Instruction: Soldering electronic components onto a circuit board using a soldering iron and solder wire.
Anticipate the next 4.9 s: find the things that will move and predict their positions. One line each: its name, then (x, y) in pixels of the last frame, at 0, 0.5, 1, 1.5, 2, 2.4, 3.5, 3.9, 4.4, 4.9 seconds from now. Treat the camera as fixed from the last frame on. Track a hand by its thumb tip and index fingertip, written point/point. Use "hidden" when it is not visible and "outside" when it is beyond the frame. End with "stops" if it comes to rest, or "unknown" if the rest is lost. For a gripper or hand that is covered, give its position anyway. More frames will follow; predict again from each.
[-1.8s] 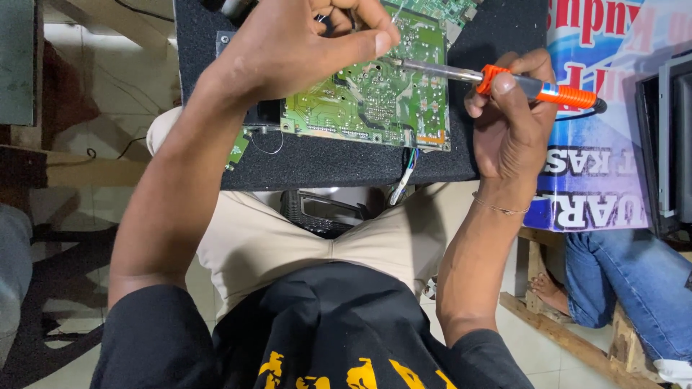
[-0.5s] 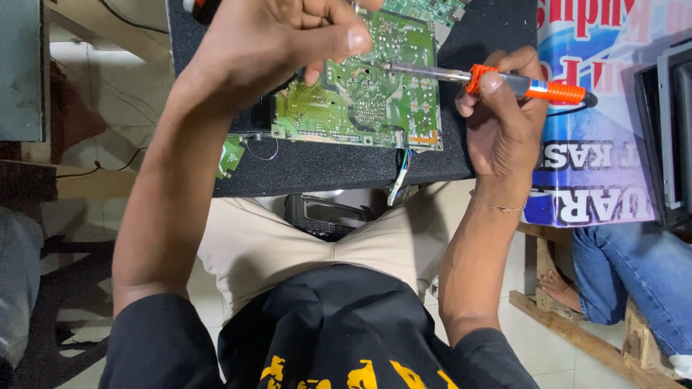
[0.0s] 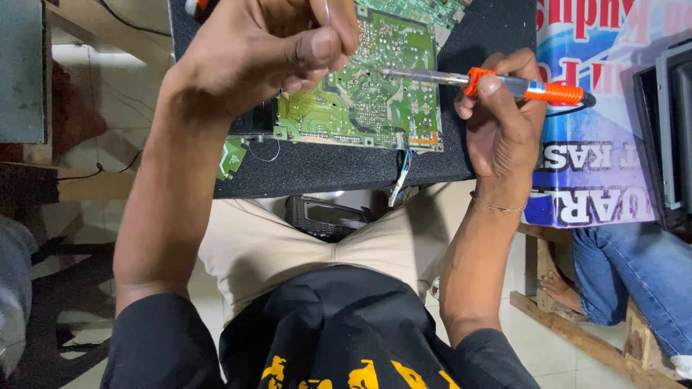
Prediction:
thin solder wire: (328, 15) (361, 42) (367, 48) (381, 39) stops
left hand: (343, 55)/(342, 50) (368, 56)/(368, 53) (376, 61)/(365, 62) (372, 65)/(363, 77) (372, 65)/(366, 77) (371, 65)/(365, 80) (375, 58)/(363, 72) stops

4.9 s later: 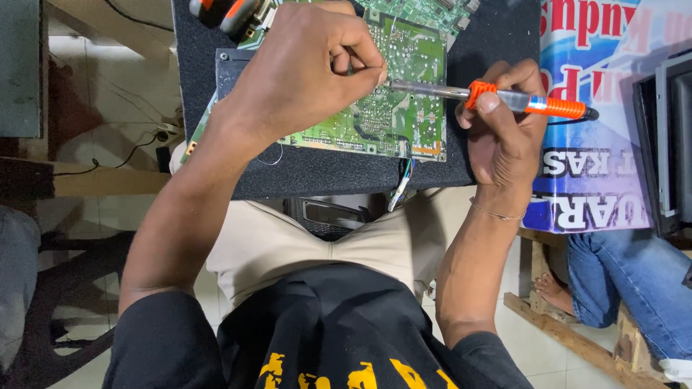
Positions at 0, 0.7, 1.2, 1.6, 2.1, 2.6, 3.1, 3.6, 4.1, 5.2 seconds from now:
thin solder wire: (390, 48) (392, 48) (393, 49) (411, 53) (396, 57) (397, 57) (396, 57) (396, 56) (394, 52) (342, 28)
left hand: (380, 69)/(372, 80) (381, 72)/(376, 82) (381, 72)/(377, 83) (385, 78)/(377, 82) (378, 79)/(373, 92) (371, 78)/(367, 96) (373, 81)/(368, 96) (380, 80)/(377, 88) (389, 73)/(384, 78) outside/(361, 30)

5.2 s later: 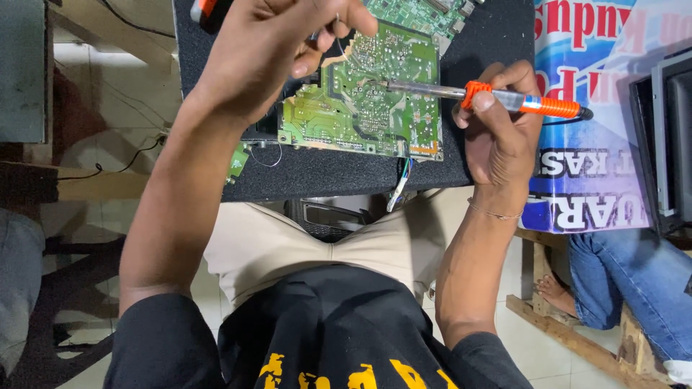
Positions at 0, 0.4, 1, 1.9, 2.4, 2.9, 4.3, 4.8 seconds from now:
thin solder wire: (338, 32) (349, 13) (375, 45) (373, 41) (372, 43) (374, 45) stops
left hand: outside/(356, 34) (369, 22)/(368, 43) (380, 57)/(370, 42) (384, 59)/(370, 56) (384, 62)/(371, 55) (386, 62)/(373, 58) (383, 69)/(377, 58) (384, 70)/(374, 63)

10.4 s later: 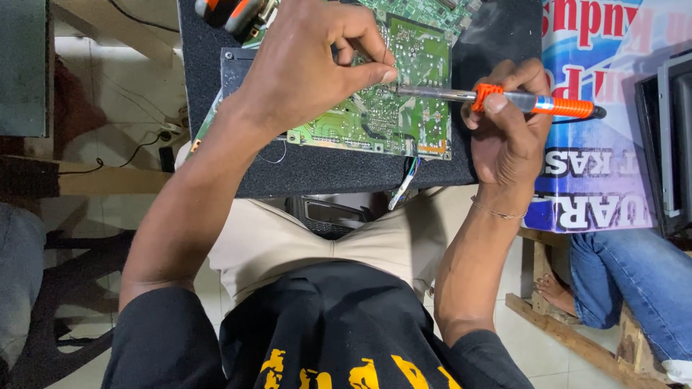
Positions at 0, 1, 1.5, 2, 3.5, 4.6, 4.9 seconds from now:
thin solder wire: (387, 52) (386, 57) (388, 60) (389, 60) (387, 62) (396, 86) (395, 86)
left hand: (397, 71)/(384, 70) (397, 77)/(387, 75) (399, 79)/(386, 78) (398, 79)/(389, 75) (396, 78)/(387, 75) (397, 76)/(375, 83) (397, 75)/(369, 84)
right hand: (486, 95)/(506, 92) (500, 95)/(519, 92) (505, 92)/(522, 91) (505, 95)/(521, 92) (498, 97)/(517, 94) stops

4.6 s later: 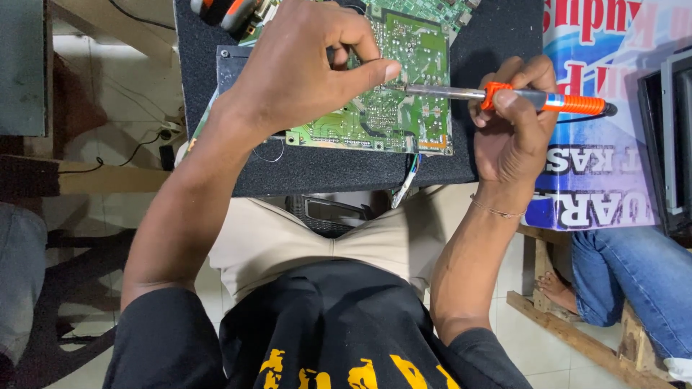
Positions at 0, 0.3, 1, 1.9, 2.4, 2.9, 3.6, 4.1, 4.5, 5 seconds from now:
orange-handled soldering iron: (497, 96) (497, 96) (502, 95) (489, 134) (460, 158) (450, 156) (441, 160) (436, 163) (435, 163) (449, 161)
thin solder wire: (394, 82) (393, 83) (394, 82) (393, 74) (390, 81) (385, 80) (384, 80) (385, 51) (386, 51) (385, 41)
left hand: (395, 73)/(372, 80) (395, 71)/(366, 80) (394, 75)/(367, 86) (393, 67)/(380, 69) (395, 67)/(381, 68) (397, 65)/(376, 72) (396, 67)/(379, 71) (395, 66)/(380, 67) (395, 64)/(383, 64) (389, 63)/(385, 53)
right hand: (496, 93)/(517, 91) (497, 92)/(516, 91) (500, 92)/(520, 91) (482, 133)/(515, 134) (450, 162)/(483, 164) (440, 162)/(473, 165) (431, 168)/(462, 172) (425, 171)/(452, 178) (421, 172)/(447, 179) (434, 170)/(460, 175)

